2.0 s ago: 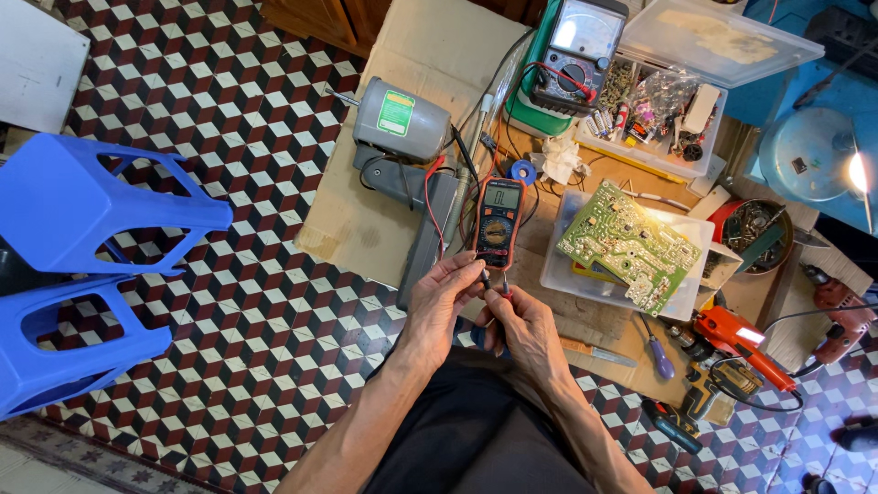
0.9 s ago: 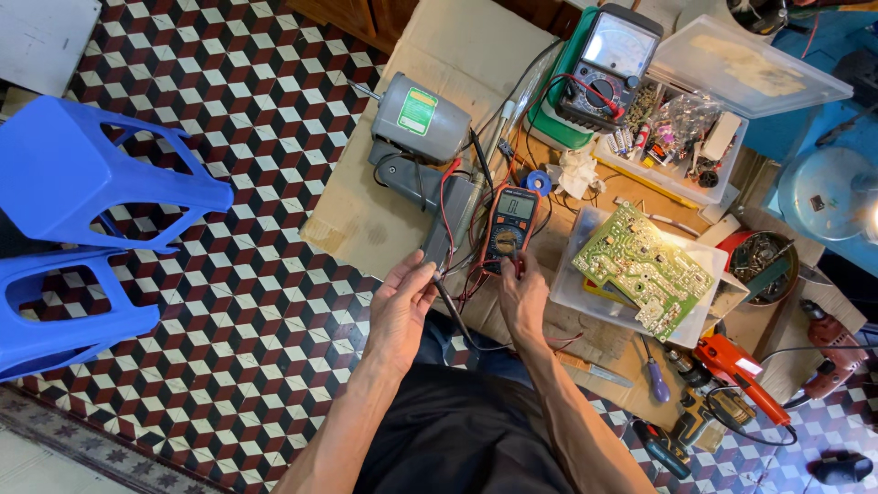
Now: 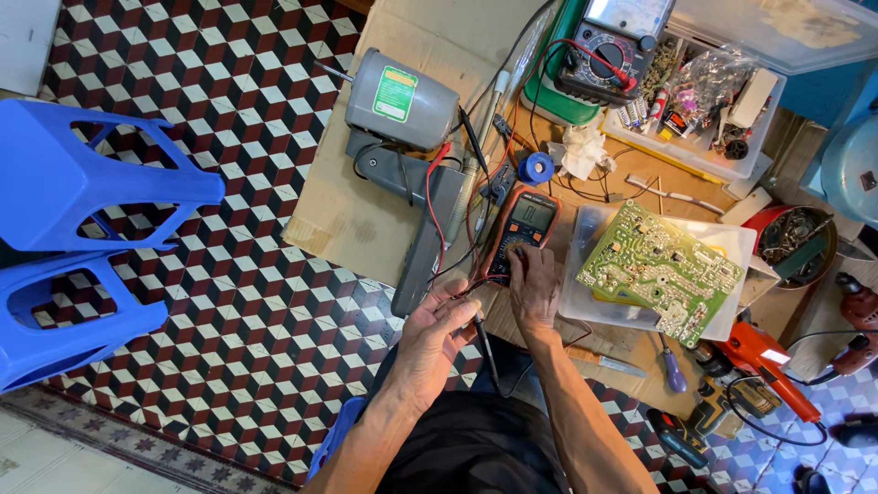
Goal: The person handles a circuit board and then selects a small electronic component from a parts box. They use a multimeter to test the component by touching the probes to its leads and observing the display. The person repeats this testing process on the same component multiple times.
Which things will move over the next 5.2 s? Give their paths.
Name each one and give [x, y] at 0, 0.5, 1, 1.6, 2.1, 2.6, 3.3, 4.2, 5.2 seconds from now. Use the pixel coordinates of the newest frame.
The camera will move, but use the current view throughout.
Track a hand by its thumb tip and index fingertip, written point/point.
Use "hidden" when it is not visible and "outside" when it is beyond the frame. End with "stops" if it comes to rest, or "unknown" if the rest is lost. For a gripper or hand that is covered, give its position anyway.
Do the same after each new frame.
red test probe: [483, 284] [495, 291] [516, 347] [511, 352] [511, 351] [509, 351] [507, 348] [501, 349] [495, 347]
black test probe: [486, 349] [476, 349] [472, 349] [464, 357] stops
left hand: [468, 308]/[463, 287] [472, 300]/[466, 278] [484, 310]/[481, 277] [484, 322]/[480, 286] [480, 321]/[477, 289] [482, 320]/[477, 291] [480, 319]/[474, 290] [474, 320]/[473, 295] [473, 324]/[467, 300]
right hand: [513, 255]/[521, 247] [512, 294]/[511, 284] [519, 318]/[497, 299] [509, 321]/[493, 309] [507, 322]/[490, 307] [507, 321]/[490, 306] [505, 321]/[488, 307] [496, 327]/[484, 311] [486, 330]/[476, 318]

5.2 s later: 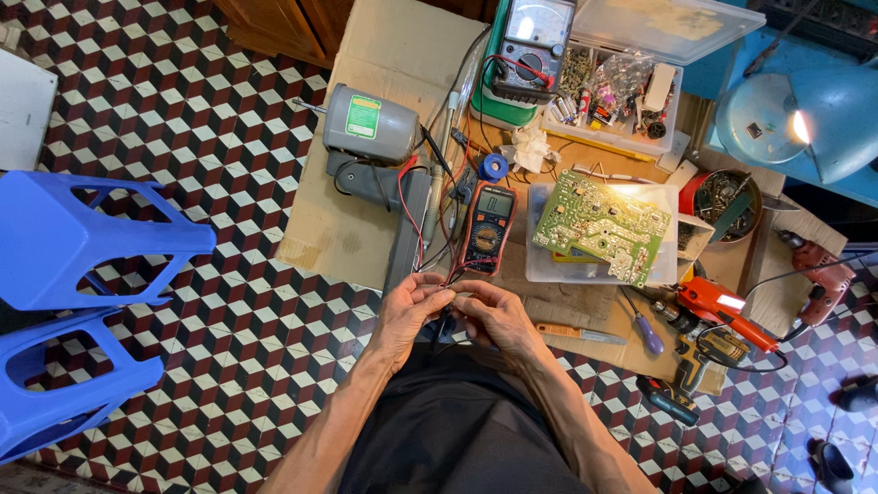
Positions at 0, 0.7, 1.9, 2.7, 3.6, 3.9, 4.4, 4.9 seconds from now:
red test probe: [473, 320] [464, 328] [469, 333] [473, 326] [467, 323] [471, 324] [497, 322] [477, 322]
black test probe: [439, 328] [424, 339] [427, 339] [430, 333] stops
left hand: [447, 293]/[441, 278] [430, 299]/[423, 284] [438, 304]/[430, 289] [440, 296]/[432, 283] [436, 294]/[428, 283] [441, 292]/[436, 280] stops
right hand: [460, 298]/[451, 292] [490, 266]/[498, 265] [485, 262]/[490, 257] [495, 294]/[493, 291] [461, 300]/[458, 292] [450, 309]/[447, 287] [486, 285]/[470, 278] [464, 290]/[452, 284]

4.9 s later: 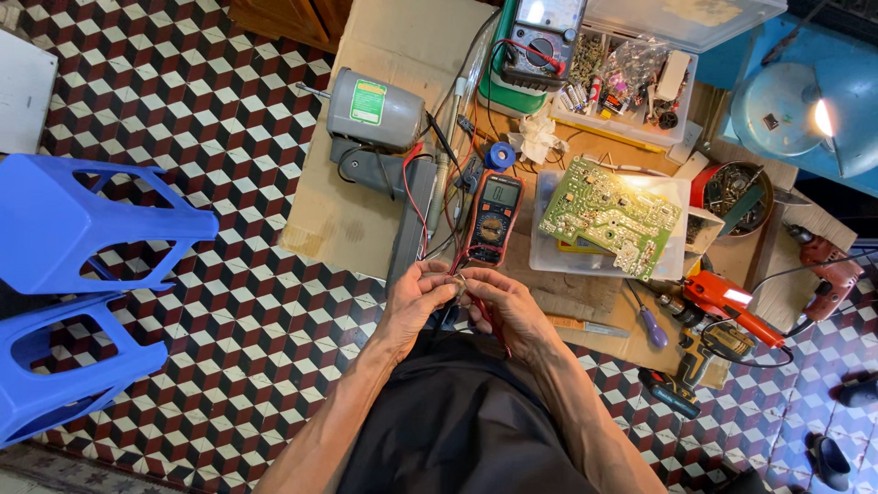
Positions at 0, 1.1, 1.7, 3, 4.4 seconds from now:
red test probe: [486, 313] [488, 313] [486, 312] [485, 311] [531, 309]
black test probe: [442, 320] [442, 322] [441, 321] [441, 320] [463, 306]
small electronic component: [458, 283] [459, 283] [459, 282] [459, 282] [484, 272]
left hand: [452, 287]/[445, 267] [453, 290]/[449, 269] [453, 289]/[448, 269] [453, 289]/[448, 268] [477, 279]/[476, 254]
right hand: [473, 281]/[461, 275] [475, 281]/[462, 276] [475, 282]/[463, 277] [476, 281]/[463, 276] [526, 265]/[521, 270]

